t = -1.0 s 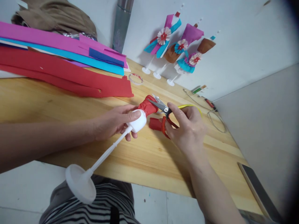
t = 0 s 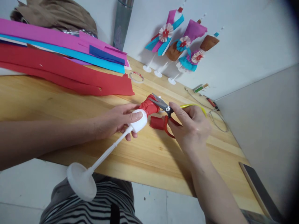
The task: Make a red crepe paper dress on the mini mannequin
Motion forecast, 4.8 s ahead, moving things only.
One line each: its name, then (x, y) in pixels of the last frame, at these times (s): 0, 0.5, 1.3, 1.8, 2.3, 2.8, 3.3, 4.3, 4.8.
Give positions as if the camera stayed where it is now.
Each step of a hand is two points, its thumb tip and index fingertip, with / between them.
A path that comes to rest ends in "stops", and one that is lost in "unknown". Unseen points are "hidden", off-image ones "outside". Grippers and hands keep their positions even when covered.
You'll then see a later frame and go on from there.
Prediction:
white mini mannequin with red paper bodice: (132, 126) (133, 127) (133, 126) (131, 114) (131, 117) (134, 123) (133, 119) (136, 126) (133, 116)
scissors with red and yellow handles: (170, 111) (171, 112) (183, 110) (159, 115) (150, 128) stops
left hand: (146, 114)/(147, 117) (147, 116)/(147, 114) (142, 113)/(146, 114) (138, 100)/(144, 101) (145, 118)/(144, 104) (149, 128)/(144, 117) (147, 118)/(147, 108) (150, 123)/(148, 120) (153, 119)/(141, 110)
right hand: (173, 115)/(168, 104) (176, 114)/(169, 105) (174, 113)/(177, 100) (158, 121)/(158, 108) (155, 117)/(156, 118) (161, 81)/(154, 87) (171, 87)/(174, 90) (162, 82)/(158, 86) (155, 91)/(161, 102)

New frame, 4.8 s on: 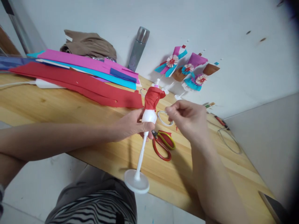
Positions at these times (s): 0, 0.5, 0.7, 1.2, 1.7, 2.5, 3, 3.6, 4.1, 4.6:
white mini mannequin with red paper bodice: (148, 125) (150, 117) (155, 114) (157, 116) (157, 118) (185, 93) (183, 93) (179, 95) (175, 95) (175, 95)
left hand: (165, 128)/(153, 122) (159, 130)/(154, 102) (157, 120)/(155, 105) (156, 123)/(153, 118) (155, 124)/(149, 120) (148, 127)/(150, 125) (200, 62)/(209, 62) (198, 62)/(204, 64) (201, 60)/(202, 63) (213, 58)/(201, 63)
right hand: (166, 107)/(170, 116) (151, 113)/(150, 105) (161, 111)/(154, 107) (173, 106)/(162, 100) (168, 106)/(156, 102) (184, 95)/(188, 90) (178, 96)/(182, 89) (178, 95)/(179, 89) (174, 98)/(176, 91) (174, 97)/(175, 91)

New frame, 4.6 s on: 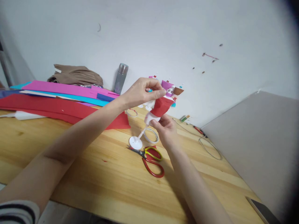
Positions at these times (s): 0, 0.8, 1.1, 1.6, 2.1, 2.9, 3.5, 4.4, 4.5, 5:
white mini mannequin with red paper bodice: (151, 119) (156, 115) (156, 117) (163, 124) (163, 125) (160, 120) (160, 118) (160, 118) (160, 119) (163, 123)
left hand: (168, 94)/(164, 96) (165, 118)/(161, 105) (162, 121)/(162, 118) (166, 130)/(167, 125) (166, 130)/(167, 126) (168, 122)/(165, 119) (169, 119)/(164, 117) (166, 110)/(163, 116) (167, 111)/(163, 116) (171, 117)/(165, 120)
right hand: (151, 120)/(152, 114) (154, 115)/(156, 113) (153, 118)/(155, 115) (192, 115)/(194, 110) (191, 115)/(195, 114) (178, 112)/(176, 118) (167, 113)/(169, 119) (171, 114)/(169, 114) (171, 113)/(170, 115) (172, 120)/(178, 124)

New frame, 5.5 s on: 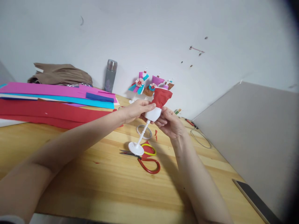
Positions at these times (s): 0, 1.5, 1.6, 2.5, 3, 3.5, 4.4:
white mini mannequin with red paper bodice: (152, 116) (133, 122) (130, 127) (126, 140) (125, 140) (125, 138) hidden
left hand: (158, 105)/(156, 112) (137, 114)/(136, 118) (135, 121)/(133, 125) (126, 134)/(127, 132) (124, 133)/(120, 138) (125, 136)/(121, 142) unknown
right hand: (164, 110)/(166, 116) (136, 131)/(141, 138) (137, 136)/(144, 138) unknown

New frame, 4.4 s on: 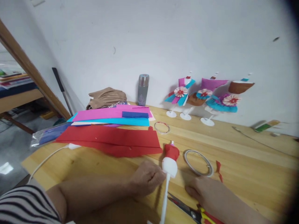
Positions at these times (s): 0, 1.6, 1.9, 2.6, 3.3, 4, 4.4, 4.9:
white mini mannequin with red paper bodice: hidden (176, 170) (180, 167) (200, 129) (197, 134) (194, 133) (194, 133) (197, 130)
magenta crepe paper sheet: (112, 113) (112, 113) (112, 113) (112, 113) (112, 113) (119, 109) (117, 114) (115, 128)
right hand: (190, 186)/(195, 200) (170, 183)/(173, 194) (166, 174)/(172, 181) (184, 141)/(187, 145) (180, 144)/(180, 145) (179, 145)/(179, 148) (178, 146)/(178, 147) (181, 145)/(180, 146)

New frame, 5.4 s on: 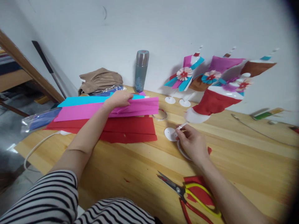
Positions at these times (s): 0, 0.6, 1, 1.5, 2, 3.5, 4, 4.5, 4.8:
magenta crepe paper sheet: (112, 110) (114, 112) (119, 121) (120, 128) (122, 127) (119, 140) (124, 140) (112, 115) (110, 125)
left hand: (128, 103)/(128, 103) (135, 102)/(128, 104) (141, 114)/(133, 116) (141, 109)/(135, 113) (142, 101)/(132, 103) (131, 130)/(129, 126) (123, 142)/(143, 122) (116, 109)/(120, 108) (120, 129)/(128, 123)
right hand: (176, 130)/(177, 133) (171, 145)/(169, 141) (164, 132)/(163, 122) (163, 133)/(167, 142) (168, 129)/(170, 138) (161, 147)/(161, 147) (160, 132)/(163, 135) (167, 127)/(166, 126) (159, 134)/(160, 130)

